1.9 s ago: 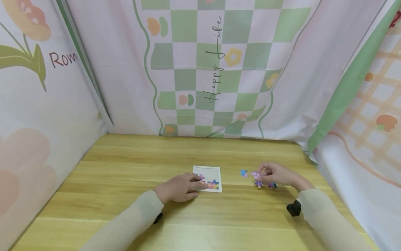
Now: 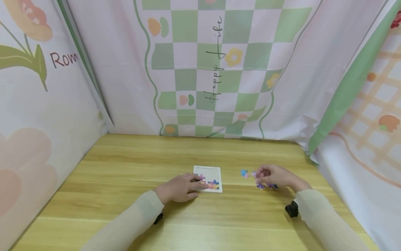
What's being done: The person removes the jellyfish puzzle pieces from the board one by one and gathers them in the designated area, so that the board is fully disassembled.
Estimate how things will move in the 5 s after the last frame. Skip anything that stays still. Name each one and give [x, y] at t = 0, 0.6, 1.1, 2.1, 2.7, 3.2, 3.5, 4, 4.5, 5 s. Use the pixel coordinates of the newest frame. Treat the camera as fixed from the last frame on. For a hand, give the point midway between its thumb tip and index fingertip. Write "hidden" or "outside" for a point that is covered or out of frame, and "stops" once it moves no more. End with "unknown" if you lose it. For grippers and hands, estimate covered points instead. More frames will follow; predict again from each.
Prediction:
green and pink puzzle piece: [201, 176] [201, 176] [201, 176] [200, 177] [200, 176] [199, 177] [202, 176] [220, 175] [242, 177] [247, 181]
right hand: [265, 178] [249, 176] [228, 177] [210, 179] [210, 179] [208, 176] [211, 175] [229, 174] [251, 176] [256, 180]

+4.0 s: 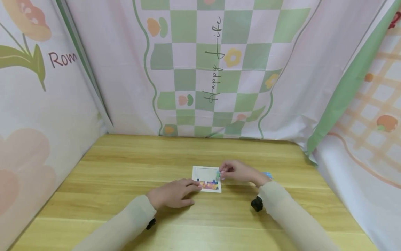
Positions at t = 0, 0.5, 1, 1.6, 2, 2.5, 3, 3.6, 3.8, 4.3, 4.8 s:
green and pink puzzle piece: [219, 175] [241, 177] [246, 181] [247, 183] [247, 183] [246, 183] hidden hidden hidden hidden hidden
right hand: [229, 174] [250, 176] [255, 180] [255, 182] [254, 181] [254, 181] [246, 181] [227, 182] stops

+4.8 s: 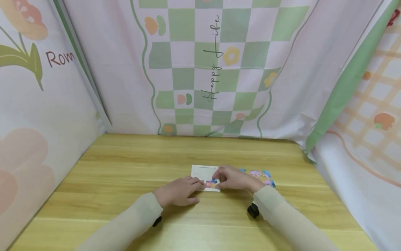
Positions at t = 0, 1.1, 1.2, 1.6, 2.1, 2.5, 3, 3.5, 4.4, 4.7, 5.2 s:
blue, orange and yellow corner puzzle piece: [214, 184] [220, 183] [225, 182] [245, 183] [267, 187] [276, 193] stops
right hand: [223, 183] [229, 180] [232, 179] [252, 179] [275, 184] [284, 189] [282, 190] [281, 190] [273, 182] [262, 180] [241, 180]

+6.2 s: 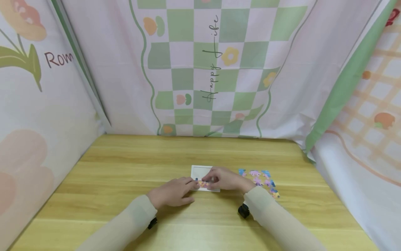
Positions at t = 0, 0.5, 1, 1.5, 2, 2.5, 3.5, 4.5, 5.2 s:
pink and orange edge puzzle piece: [206, 184] [206, 184] [205, 184] [205, 183] [217, 183] [242, 186] [259, 193] stops
right hand: [213, 184] [213, 185] [213, 184] [213, 183] [226, 181] [251, 184] [269, 191] [267, 187] [241, 183]

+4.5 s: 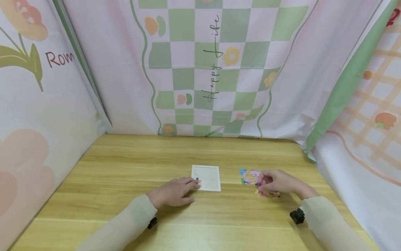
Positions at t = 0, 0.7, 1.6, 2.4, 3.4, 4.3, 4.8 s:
orange corner puzzle piece with blue tab: [198, 183] [198, 183] [198, 183] [198, 183] [197, 183] [227, 184] [246, 189]
right hand: [267, 187] [242, 183] [208, 182] [207, 182] [206, 181] [234, 181] [253, 186]

